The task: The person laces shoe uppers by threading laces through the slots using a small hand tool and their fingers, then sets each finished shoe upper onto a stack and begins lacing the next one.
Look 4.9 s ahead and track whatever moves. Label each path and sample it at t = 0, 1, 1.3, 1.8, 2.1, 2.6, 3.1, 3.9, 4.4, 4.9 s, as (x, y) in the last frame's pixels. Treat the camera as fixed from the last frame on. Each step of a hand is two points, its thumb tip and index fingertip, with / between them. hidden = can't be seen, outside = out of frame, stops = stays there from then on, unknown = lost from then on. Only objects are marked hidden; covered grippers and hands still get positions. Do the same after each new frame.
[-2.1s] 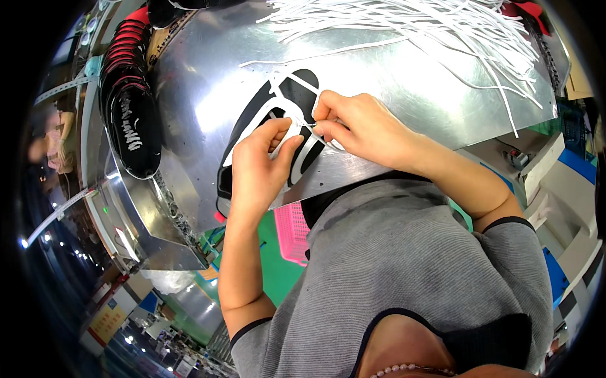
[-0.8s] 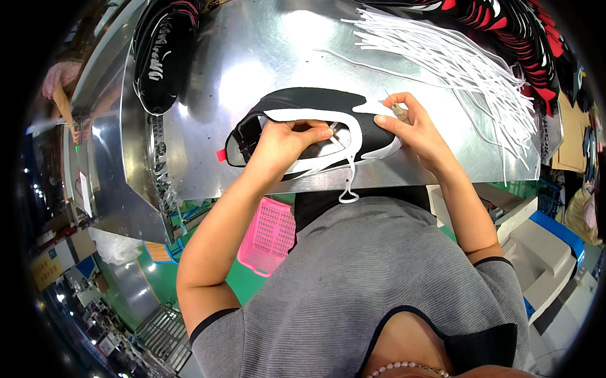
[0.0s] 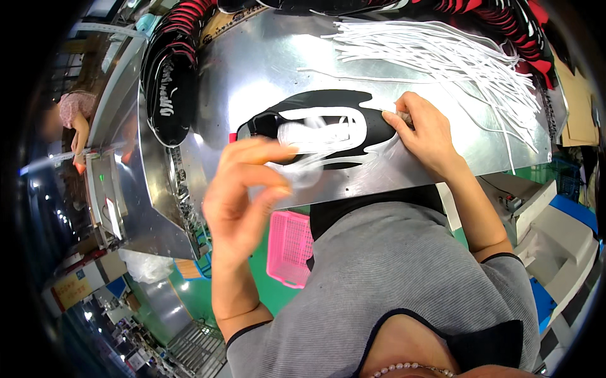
black and white shoe upper: (317, 129) (319, 141) (321, 141) (328, 141) (327, 139) (330, 141) (327, 142) (330, 142) (330, 138) (330, 131)
white shoelace: (312, 142) (350, 156) (354, 162) (354, 171) (358, 160) (366, 150) (363, 153) (359, 152) (328, 130) (347, 132)
small wooden-handled lacing awl: (404, 117) (358, 126) (364, 131) (352, 128) (367, 133) (381, 132) (372, 133) (355, 109) (356, 91) (367, 141)
left hand: (287, 185)/(281, 179) (335, 126)/(336, 140) (337, 135)/(335, 138) (350, 139)/(352, 144) (342, 137)/(346, 147) (343, 139)/(346, 147) (343, 138)/(348, 149) (350, 136)/(344, 122) (126, 279)/(108, 260) (341, 149)/(333, 140)
right hand: (382, 120)/(402, 110) (348, 134)/(351, 113) (354, 139)/(357, 125) (353, 132)/(357, 119) (363, 132)/(362, 117) (383, 134)/(382, 127) (374, 136)/(375, 129) (357, 113)/(355, 103) (355, 95)/(357, 85) (375, 148)/(367, 136)

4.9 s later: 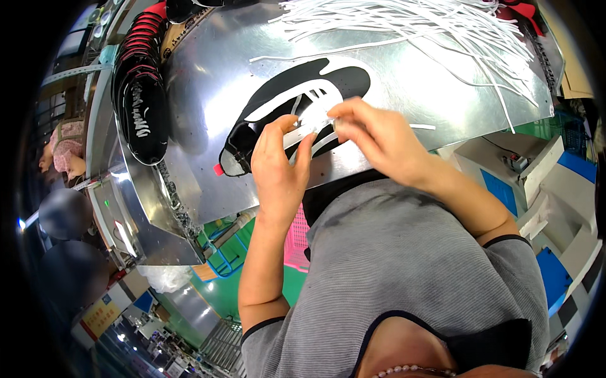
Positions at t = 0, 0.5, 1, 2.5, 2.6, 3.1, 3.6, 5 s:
black and white shoe upper: (292, 118) (296, 120) (301, 124) (290, 142) (290, 141) (297, 137) (297, 130) (308, 101)
white shoelace: (312, 115) (320, 111) (324, 112) (325, 143) (322, 143) (325, 143) (322, 136) (346, 106)
small wooden-handled lacing awl: (333, 121) (340, 134) (330, 132) (321, 103) (324, 112) (318, 126) (327, 112) (378, 115)
left hand: (310, 134)/(298, 126) (314, 139)/(305, 129) (321, 145)/(316, 134) (307, 130)/(284, 120) (308, 133)/(286, 122) (309, 138)/(285, 126) (298, 134)/(280, 112) (330, 129)/(327, 120)
right hand: (343, 127)/(333, 116) (335, 138)/(340, 128) (333, 138)/(337, 122) (306, 122)/(305, 111) (314, 120)/(314, 101) (323, 129)/(329, 123) (329, 122)/(327, 112) (355, 124)/(359, 123)

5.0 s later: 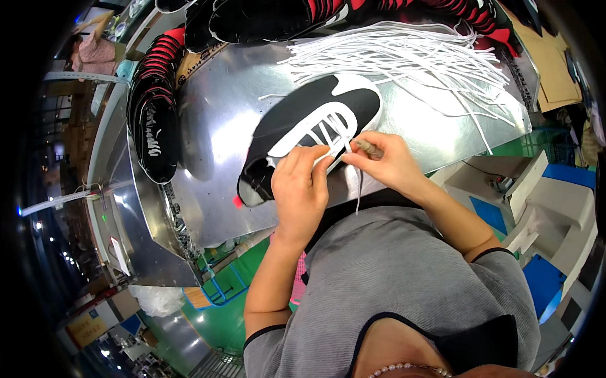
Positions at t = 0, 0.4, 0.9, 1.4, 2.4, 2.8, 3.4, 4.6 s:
black and white shoe upper: (309, 135) (304, 140) (303, 143) (307, 140) (313, 149) (313, 149) (314, 146) (309, 146)
white shoelace: (341, 140) (330, 135) (329, 122) (324, 122) (328, 129) (332, 126) (333, 124) (340, 151)
small wooden-handled lacing awl: (367, 147) (365, 150) (347, 111) (362, 150) (346, 131) (363, 128) (358, 137) (423, 108)
left hand: (327, 159)/(325, 152) (314, 151)/(312, 141) (333, 153)/(318, 145) (332, 150)/(317, 144) (343, 161)/(333, 157) (339, 158)/(327, 151) (343, 158)/(330, 151) (331, 167)/(324, 166)
right hand: (348, 156)/(351, 154) (345, 161)/(341, 155) (327, 116)/(327, 109) (355, 153)/(359, 149) (332, 134)/(339, 133) (342, 135)/(347, 137) (341, 141)/(345, 139) (407, 111)/(402, 96)

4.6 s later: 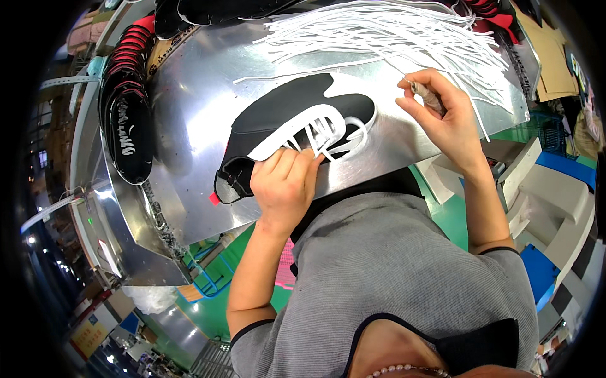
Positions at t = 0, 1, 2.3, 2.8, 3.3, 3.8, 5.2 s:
black and white shoe upper: (292, 135) (295, 140) (300, 147) (298, 143) (302, 140) (307, 139) (295, 133)
white shoelace: (327, 139) (325, 138) (319, 160) (320, 136) (323, 136) (316, 141) (309, 120)
small wooden-handled lacing awl: (423, 94) (354, 105) hidden (360, 119) (365, 98) hidden (337, 130)
left hand: (317, 157)/(310, 156) (313, 150)/(285, 115) (302, 143)/(290, 124) (305, 136)/(283, 114) (317, 151)/(290, 111) (294, 125)/(280, 107) (313, 153)/(299, 142)
right hand: (404, 96)/(399, 79) (333, 125)/(328, 120) (313, 144)/(309, 132) (362, 121)/(358, 111) (343, 102)/(343, 89) (328, 192)/(321, 191) (318, 139)/(321, 134)

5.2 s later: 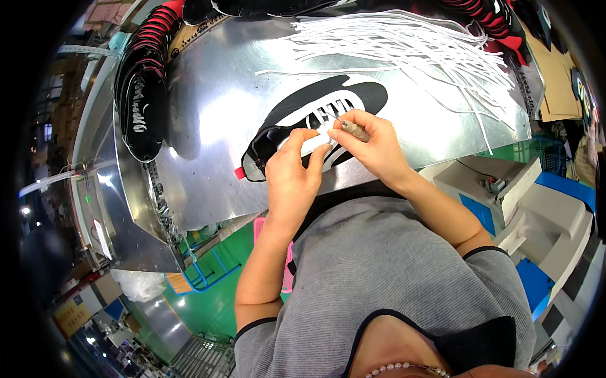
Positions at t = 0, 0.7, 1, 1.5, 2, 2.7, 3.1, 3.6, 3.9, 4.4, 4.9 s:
black and white shoe upper: (312, 127) (313, 124) (323, 139) (300, 146) (150, 135) (138, 96) (141, 90) stops
white shoelace: (328, 115) (325, 118) (342, 135) (324, 142) (152, 140) (140, 97) stops
small wooden-handled lacing awl: (352, 129) (361, 105) (365, 95) (320, 84) (285, 78) (284, 90) (276, 88) (266, 90) (270, 92) (287, 93) (290, 108)
small stack of nested shoe uppers: hidden hidden hidden outside outside outside outside (247, 31) (231, 35) (243, 71) (243, 50)
black and white shoe upper: hidden hidden hidden outside outside outside outside (226, 49) (215, 57) (231, 91) (233, 68)
left hand: (327, 147)/(315, 136) (326, 149)/(323, 135) (335, 165)/(327, 155) (283, 197)/(266, 182) (185, 92)/(164, 97) (169, 56)/(159, 55) (253, 20)/outside (238, 12)/outside (214, 17)/outside (226, 50)/(234, 27) (237, 25)/(235, 12)
right hand: (333, 135)/(336, 131) (339, 141)/(345, 138) (360, 103)/(360, 93) (348, 106)/(345, 98) (283, 85)/(285, 75) (285, 93)/(287, 87) (279, 92)/(282, 87) (279, 90)/(273, 86) (278, 96)/(273, 91) (293, 95)/(293, 88) (287, 109)/(290, 104)

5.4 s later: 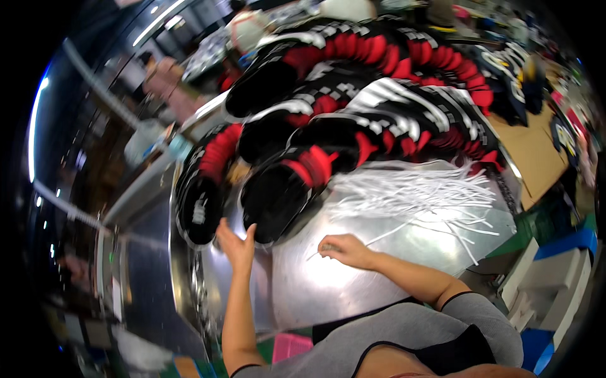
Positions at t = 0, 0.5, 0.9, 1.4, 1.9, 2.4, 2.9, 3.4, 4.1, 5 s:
small wooden-handled lacing awl: (329, 248) (366, 280) (384, 276) (341, 258) (342, 265) (347, 276) (342, 279) (344, 281) hidden (347, 264)
black and white shoe upper: (276, 200) (264, 219) (309, 253) (319, 280) (301, 273) (305, 280) (302, 282) (300, 285) (290, 283) (298, 268)
white shoelace: (374, 241) (347, 303) (357, 284) (355, 281) (334, 275) (329, 276) (327, 275) (331, 285) (321, 291) (334, 283)
left hand: (252, 223)/(228, 216) (232, 241)/(229, 243) (364, 275)/(360, 263) (311, 263)/(306, 274) (309, 271)/(322, 265) (315, 274)/(326, 267) (316, 277)/(321, 270) (314, 280)/(319, 271) (306, 280)/(313, 271) (315, 287)/(311, 280)
right hand: (319, 256)/(318, 255) (355, 291)/(350, 287) (379, 287)/(381, 284) (335, 264)/(336, 263) (329, 268)/(328, 267) (333, 279)/(338, 279) (330, 283)/(335, 279) (332, 280)/(333, 275) (326, 276)/(321, 265) (332, 273)/(334, 270)

